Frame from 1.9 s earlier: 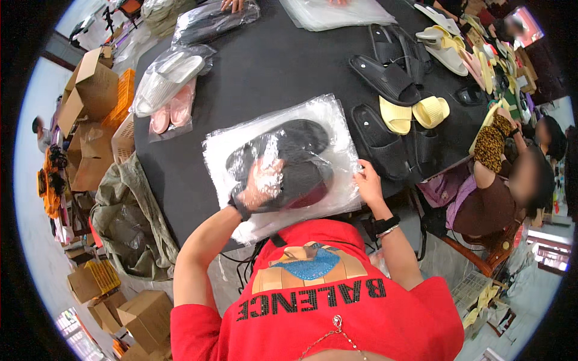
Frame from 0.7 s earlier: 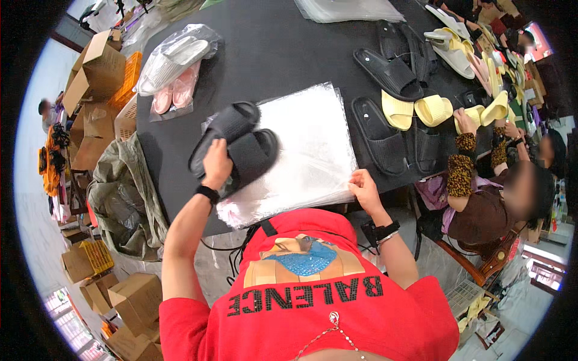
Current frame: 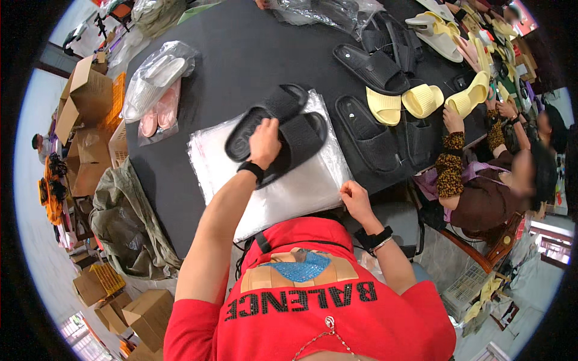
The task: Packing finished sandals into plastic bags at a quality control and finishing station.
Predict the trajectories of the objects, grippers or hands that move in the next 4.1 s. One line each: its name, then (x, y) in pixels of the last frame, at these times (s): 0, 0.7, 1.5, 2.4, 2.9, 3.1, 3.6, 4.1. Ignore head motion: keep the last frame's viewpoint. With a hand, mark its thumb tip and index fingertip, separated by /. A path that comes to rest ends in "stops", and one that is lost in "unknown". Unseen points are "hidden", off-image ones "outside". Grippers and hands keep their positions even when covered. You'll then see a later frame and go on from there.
pair of black slide sandals: (275, 135) (199, 169) (241, 164) (412, 53) (472, 39) stops
left hand: (273, 134)/(274, 127) (191, 175)/(190, 165) (213, 180)/(219, 171) (257, 171)/(261, 158) (222, 198)/(222, 188) (219, 201)/(218, 192) (215, 199)/(203, 188) (215, 201)/(205, 190)
right hand: (342, 194)/(343, 192) (306, 206)/(302, 173) (286, 191)/(287, 143) (409, 85)/(429, 90) (459, 359)/(450, 349) outside outside (427, 306)/(421, 298)

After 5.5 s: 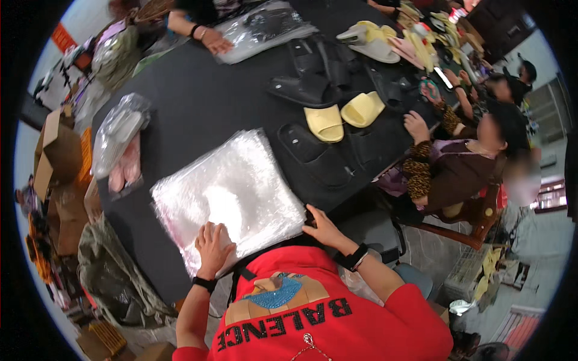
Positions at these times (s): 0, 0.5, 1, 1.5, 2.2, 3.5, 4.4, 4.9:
pair of white slide sandals: hidden hidden hidden hidden hidden hidden (110, 285) (180, 198)
clear plastic bag: hidden hidden hidden hidden hidden hidden (110, 285) (183, 190)
left hand: (232, 248)/(220, 226) (227, 244)/(219, 225) (160, 258)/(155, 249) (138, 275)/(136, 271) (157, 190)/(155, 181) (155, 255)/(157, 252) (123, 323)/(124, 319) (157, 252)/(163, 243)
right hand: (305, 228)/(310, 206) (289, 230)/(279, 216) (240, 263)/(235, 248) (225, 267)/(218, 250) (213, 275)/(213, 260) (191, 264)/(196, 253) (227, 261)/(224, 247) outside

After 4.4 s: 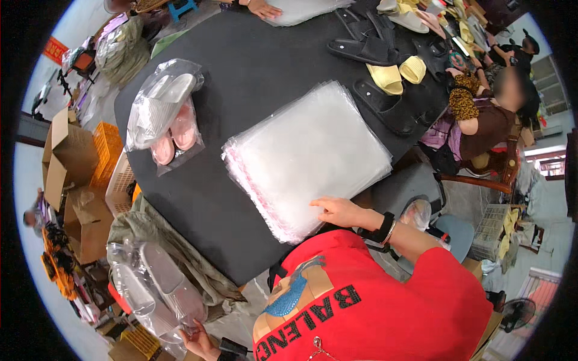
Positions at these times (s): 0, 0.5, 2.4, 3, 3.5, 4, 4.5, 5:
pair of white slide sandals: (158, 289) (258, 155) (312, 164) (314, 160) (316, 157) (317, 162) (227, 205) (295, 145)
clear plastic bag: (158, 289) (277, 143) (325, 170) (323, 167) (321, 167) (323, 169) (318, 164) (322, 172)
left hand: (181, 330)/(181, 325) (245, 222)/(251, 210) (240, 170)/(233, 165) (252, 175)/(253, 175) (323, 162)/(314, 149) (323, 168)/(321, 156) (225, 213)/(223, 206) (299, 156)/(297, 146)
right hand: (320, 217)/(312, 205) (478, 259)/(482, 250) (365, 168)/(369, 148) (372, 166)/(369, 155) (371, 165)/(368, 160) (371, 163)/(368, 163) (380, 152)/(378, 153) (375, 160)/(378, 146)

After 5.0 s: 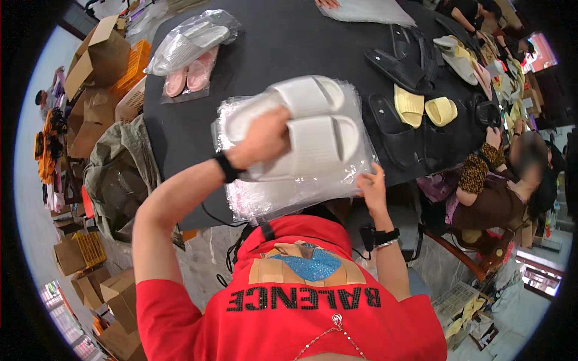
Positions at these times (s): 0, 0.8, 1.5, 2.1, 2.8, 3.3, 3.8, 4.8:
pair of white slide sandals: (294, 126) (303, 165) (185, 134) (318, 132) (368, 68) (422, 91) stops
clear plastic bag: (298, 158) (298, 156) (297, 151) (296, 150) (303, 146) (303, 146) (294, 147) (294, 143)
left hand: (283, 133)/(285, 123) (301, 174)/(307, 163) (167, 142)/(168, 131) (318, 134)/(322, 126) (361, 67)/(375, 53) (285, 130)/(288, 115) (244, 169)/(230, 158) (153, 189)/(152, 186)
right hand: (361, 176)/(372, 164) (362, 178)/(361, 172) (361, 170)/(369, 155) (318, 191)/(330, 170) (312, 198)/(324, 166) (319, 191)/(330, 162) (351, 152)/(368, 139) (277, 209)/(274, 172)

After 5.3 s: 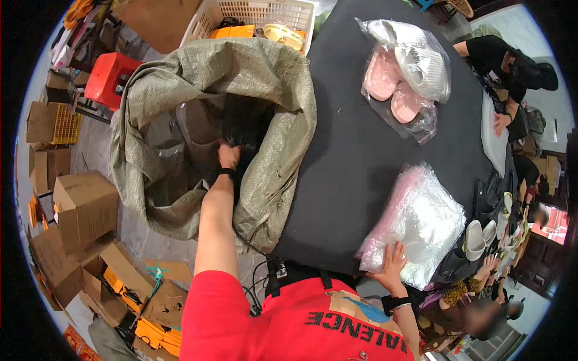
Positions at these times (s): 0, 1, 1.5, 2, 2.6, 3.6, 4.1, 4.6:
pair of black slide sandals: (242, 122) (352, 202) (426, 244) (416, 223) (425, 245) (403, 228) (393, 222) (396, 226)
clear plastic bag: (242, 122) (362, 206) (442, 260) (421, 228) (436, 261) (419, 251) stops
left hand: (241, 148)/(220, 138) (289, 283)/(284, 253) (398, 276)/(395, 257) (424, 192)/(415, 169) (427, 228)/(426, 224) (393, 228)/(397, 221) (386, 219)/(387, 213) (390, 223)/(395, 217)
right hand: (368, 277)/(389, 245) (404, 294)/(405, 255) (433, 264)/(433, 253) (438, 270)/(439, 265) (424, 265)/(423, 256) (425, 253)/(419, 253) (428, 255)/(429, 250) (416, 269)/(412, 268)

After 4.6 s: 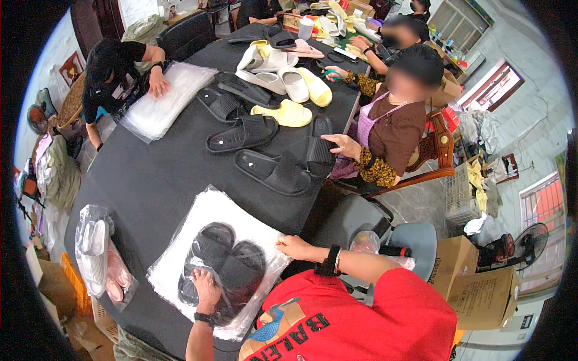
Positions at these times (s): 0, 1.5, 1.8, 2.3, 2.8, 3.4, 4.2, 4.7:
pair of black slide sandals: (223, 271) (142, 317) (211, 249) (177, 273) (220, 284) (218, 264) (248, 145) (245, 135)
clear plastic bag: (228, 273) (219, 268) (222, 268) (220, 262) stops
left hand: (215, 283)/(211, 275) (142, 337)/(135, 331) (201, 263)/(200, 257) (170, 279)/(167, 274) (217, 295)/(214, 290) (212, 287)/(209, 278) (216, 285)/(204, 275) (214, 293)/(198, 286)
right hand: (276, 247)/(277, 247) (271, 240)/(265, 235) (269, 263)/(256, 247) (273, 269)/(255, 250) (276, 268)/(257, 248) (256, 257)/(239, 221) (283, 153)/(284, 142) (260, 214)/(252, 195)

